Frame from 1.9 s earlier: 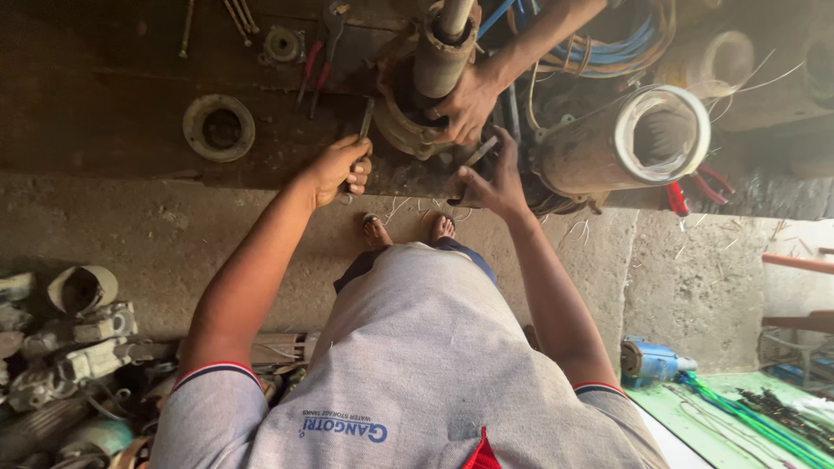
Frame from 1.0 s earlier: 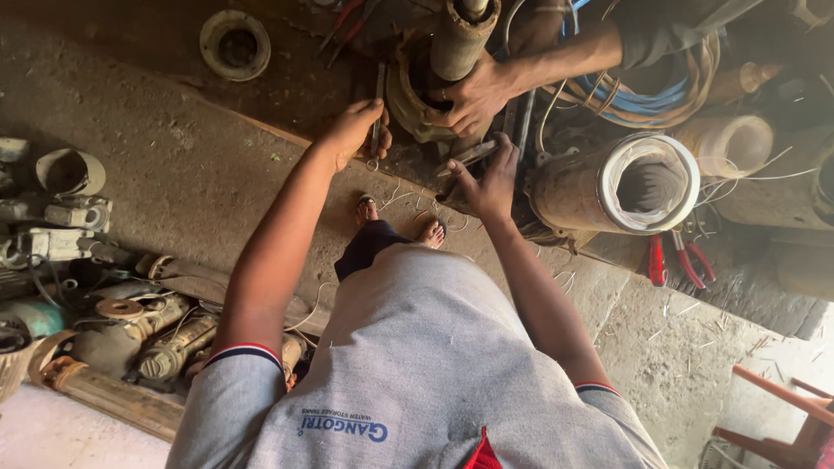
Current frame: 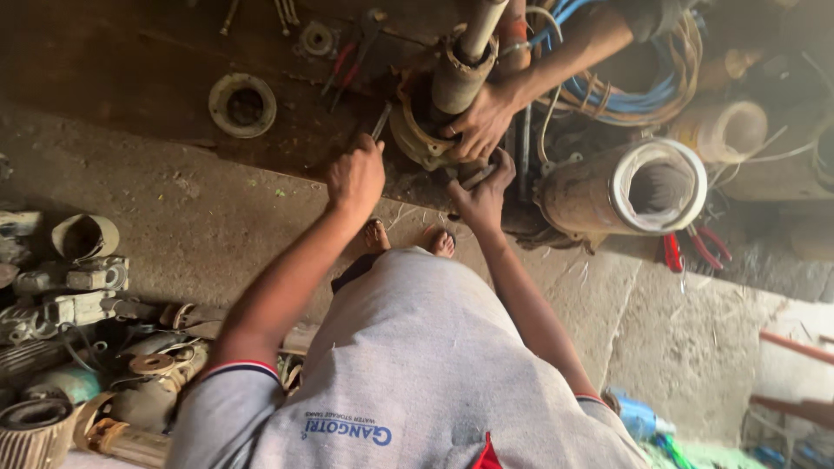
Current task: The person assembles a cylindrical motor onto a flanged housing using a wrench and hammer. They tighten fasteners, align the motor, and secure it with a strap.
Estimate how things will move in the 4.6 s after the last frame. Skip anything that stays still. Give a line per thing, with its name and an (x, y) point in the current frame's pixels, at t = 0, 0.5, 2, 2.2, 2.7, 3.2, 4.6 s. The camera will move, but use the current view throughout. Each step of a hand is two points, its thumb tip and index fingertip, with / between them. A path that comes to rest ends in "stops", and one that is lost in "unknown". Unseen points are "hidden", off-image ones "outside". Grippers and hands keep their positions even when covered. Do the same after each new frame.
steel ring wrench: (367, 143) (364, 145) (418, 187) (432, 205) (453, 216) (431, 208) (549, 185)
flanged pump housing with rotor and shaft: (440, 111) (442, 114) (457, 105) stops
left hand: (382, 144)/(365, 153) (376, 147)/(359, 152) (416, 191)/(412, 209) (434, 199)/(433, 220) (450, 203)/(457, 219) (432, 197)/(432, 220) (490, 191)/(476, 160)
right hand: (452, 181)/(502, 150) (455, 185)/(502, 157) (466, 178)/(515, 148) (469, 179)/(519, 150) (471, 177)/(521, 143) (469, 175)/(519, 139) (532, 153)/(525, 164)

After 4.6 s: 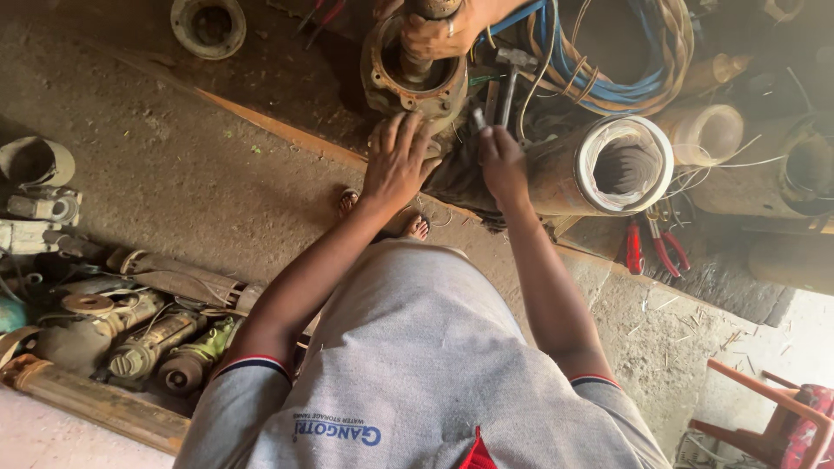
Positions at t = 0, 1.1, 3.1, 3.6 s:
steel ring wrench: (494, 159) (419, 163) (454, 108) (454, 108)
flanged pump housing with rotor and shaft: (417, 68) (398, 53) (347, 46) (336, 50)
left hand: (439, 160)/(428, 124) (389, 146)/(371, 120) (269, 57)/(275, 66) outside
right hand: (484, 126)/(478, 137) (423, 131)/(413, 146) outside (454, 135)/(462, 140)

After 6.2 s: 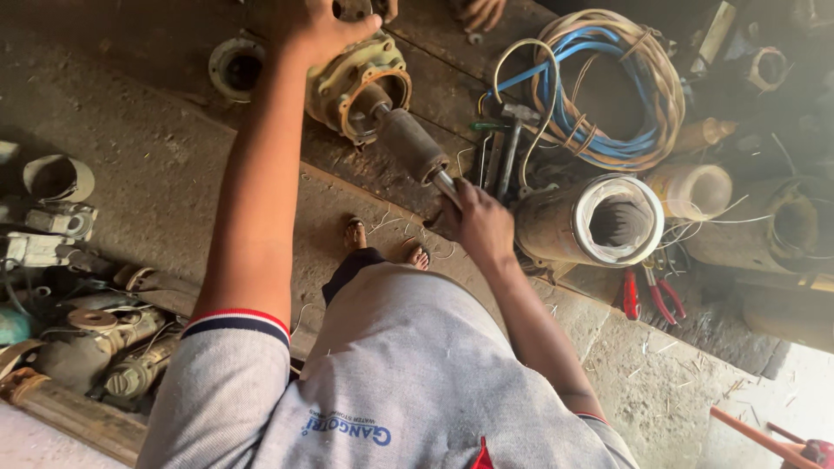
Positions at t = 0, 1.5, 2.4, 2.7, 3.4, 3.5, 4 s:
flanged pump housing with rotor and shaft: (374, 104) (379, 113) (381, 102) (365, 113) (373, 121) stops
oil squeeze bottle with red nozzle: (696, 135) (696, 135) (660, 138) (624, 141) (428, 102) stops
right hand: (445, 199)/(457, 180) (701, 112)/(744, 107) unknown

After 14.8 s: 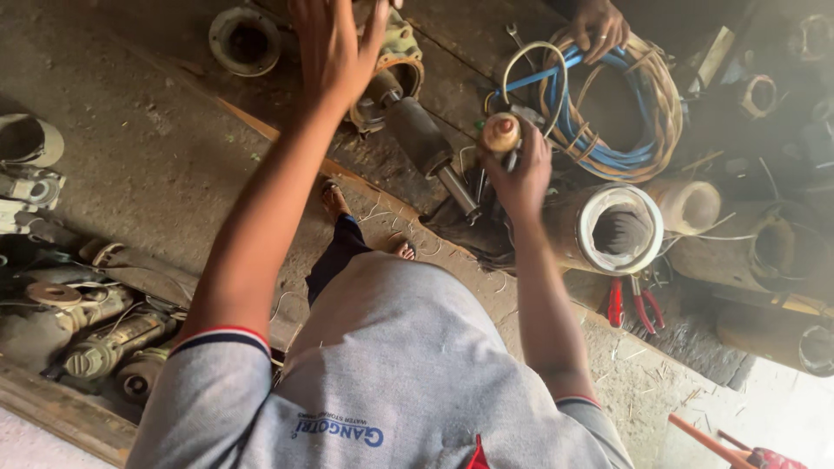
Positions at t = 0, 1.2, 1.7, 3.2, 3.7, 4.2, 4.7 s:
oil squeeze bottle with red nozzle: (503, 138) (511, 160) (515, 166) (489, 108) (508, 145) (521, 169) (516, 135)
left hand: (376, 10)/outside (439, 166)/(450, 177) (441, 168)/(452, 176) (457, 189)/(457, 200) (439, 193)/(440, 164) (448, 208)/(454, 170) (460, 223)/(471, 184)
right hand: (484, 153)/(515, 118) (513, 177)/(489, 145) (519, 184)/(497, 154) (465, 122)/(496, 97) (507, 159)/(504, 124) (517, 179)/(499, 154) (501, 153)/(532, 117)

